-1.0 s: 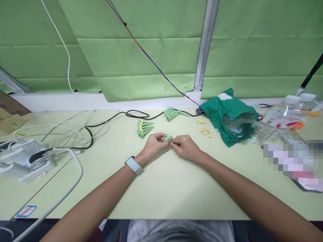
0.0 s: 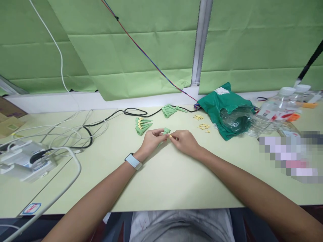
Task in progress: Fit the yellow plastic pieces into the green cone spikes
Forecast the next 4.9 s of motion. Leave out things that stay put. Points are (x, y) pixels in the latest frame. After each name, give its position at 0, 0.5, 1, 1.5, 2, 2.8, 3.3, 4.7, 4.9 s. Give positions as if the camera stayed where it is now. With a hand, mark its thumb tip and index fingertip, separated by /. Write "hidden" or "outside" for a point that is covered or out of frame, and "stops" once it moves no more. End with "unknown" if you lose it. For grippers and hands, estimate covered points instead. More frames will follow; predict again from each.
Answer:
green cone spike: (166, 132) (165, 133) (165, 135) (165, 135) (164, 135) (164, 135) (164, 135) (169, 138) (171, 140)
left hand: (170, 135)/(167, 138) (171, 135)/(168, 138) (170, 134)/(169, 135) (169, 135)/(168, 133) (169, 135)/(167, 133) (169, 135)/(168, 132) (169, 135)/(167, 132) (173, 139)/(171, 137) (175, 141)/(170, 141)
right hand: (171, 137)/(171, 142) (171, 137)/(173, 139) (171, 133)/(172, 139) (169, 134)/(170, 132) (172, 130)/(171, 133) (170, 135)/(169, 128) (172, 133)/(172, 132) (175, 136)/(173, 134) (173, 138)/(175, 139)

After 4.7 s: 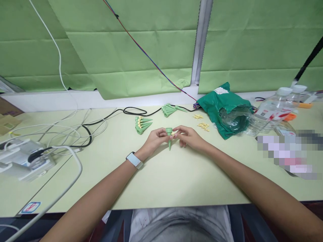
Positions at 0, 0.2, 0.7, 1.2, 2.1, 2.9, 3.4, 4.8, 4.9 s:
green cone spike: (170, 136) (171, 138) (172, 138) (172, 135) (163, 130) (171, 135) (169, 131) hidden hidden
yellow plastic valve piece: (174, 134) (174, 134) (174, 135) (174, 136) (189, 124) (201, 115) hidden hidden hidden
left hand: (174, 137)/(171, 136) (175, 140)/(170, 140) (176, 140)/(172, 139) (176, 136)/(172, 137) (168, 129)/(164, 131) (175, 136)/(172, 137) (170, 132)/(170, 133) (177, 148)/(177, 152) (177, 147)/(178, 151)
right hand: (175, 134)/(173, 132) (173, 137)/(176, 138) (175, 139)/(179, 141) (175, 135)/(177, 138) (188, 124)/(189, 126) (201, 117)/(202, 116) (167, 138)/(167, 138) (151, 131)/(148, 131) (152, 131)/(147, 130)

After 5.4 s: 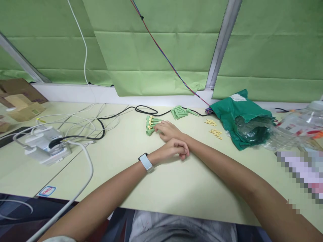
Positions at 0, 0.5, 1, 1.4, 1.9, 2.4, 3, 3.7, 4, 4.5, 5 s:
green cone spike: (151, 131) (166, 135) (181, 135) (181, 134) (182, 136) (182, 135) (181, 133) (182, 134) stops
yellow plastic valve piece: (153, 128) (168, 132) (184, 134) (183, 137) (184, 140) (184, 139) (183, 138) (185, 139) (183, 138) (185, 138) (186, 138)
left hand: (189, 151)/(190, 156) (189, 151)/(190, 155) (183, 135)/(178, 133) (183, 138)/(182, 136) (184, 140)/(184, 141) (184, 139)/(184, 139) (184, 137)/(183, 137) (184, 138)/(184, 137) (185, 137)/(185, 138) stops
right hand: (162, 133)/(155, 132) (171, 138)/(167, 130) (183, 136)/(185, 136) (183, 138)/(182, 142) (185, 142)/(186, 146) (185, 141)/(185, 145) (185, 139)/(181, 141) (185, 140)/(186, 144) (185, 139)/(186, 147) (188, 140)/(189, 145) (186, 141)/(189, 146)

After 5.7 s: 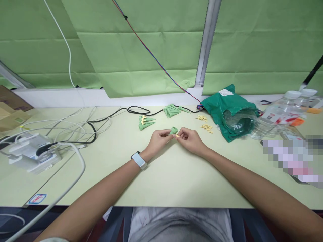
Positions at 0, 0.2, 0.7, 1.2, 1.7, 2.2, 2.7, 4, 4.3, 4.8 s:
small yellow plastic pin: hidden hidden hidden hidden hidden hidden hidden (179, 136) (186, 130) (210, 127)
right hand: (175, 137)/(179, 139) (176, 137)/(178, 141) (176, 136)/(176, 141) (176, 135)/(177, 139) (174, 137)/(176, 134) (176, 135)/(175, 140) (176, 134)/(176, 136) (178, 137)/(178, 137) (188, 129)/(187, 129) (211, 128)/(213, 129)

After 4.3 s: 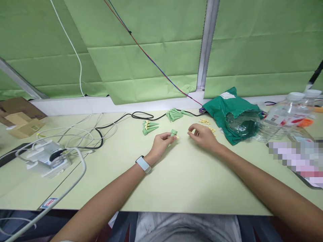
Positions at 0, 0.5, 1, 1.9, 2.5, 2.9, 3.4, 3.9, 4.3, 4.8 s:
green cone spike: (174, 134) (174, 133) (174, 134) (180, 140) (180, 138) (179, 138) (174, 136) (174, 136) (172, 132) (174, 126)
yellow plastic valve piece: (177, 137) (177, 137) (178, 137) (183, 139) (183, 137) (183, 138) (202, 123) (201, 121) hidden hidden
small yellow plastic pin: (189, 133) (214, 130) hidden hidden hidden hidden hidden hidden hidden hidden
left hand: (177, 136)/(177, 138) (177, 137)/(177, 138) (178, 137)/(177, 139) (183, 142)/(180, 144) (182, 140)/(182, 145) (181, 138)/(180, 143) (178, 137)/(176, 141) (178, 137)/(176, 141) (175, 134)/(176, 135) (173, 135)/(174, 132)
right hand: (191, 133)/(190, 133) (215, 131)/(217, 132) (210, 125)/(210, 127) (183, 137)/(185, 137) (185, 139)/(186, 138) (186, 140)/(187, 140) (201, 123)/(201, 123) (204, 120)/(202, 121) (182, 132)/(181, 131) (178, 130)/(178, 130)

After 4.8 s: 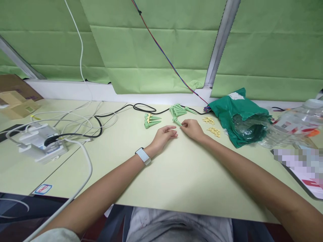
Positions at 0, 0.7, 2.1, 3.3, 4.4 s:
green cone spike: (177, 122) hidden (172, 112) stops
green cone spike: (151, 124) (151, 124) (171, 123) (178, 135) (183, 139)
yellow plastic valve piece: hidden hidden hidden (181, 136) (184, 144)
left hand: (177, 132)/(177, 128) (177, 135)/(178, 133) (164, 123)/(162, 121) (181, 137)/(181, 137) (185, 142)/(183, 147)
right hand: (181, 127)/(180, 127) (170, 115)/(169, 115) (176, 129)/(177, 130) (181, 136)/(180, 142) (184, 147)/(184, 151)

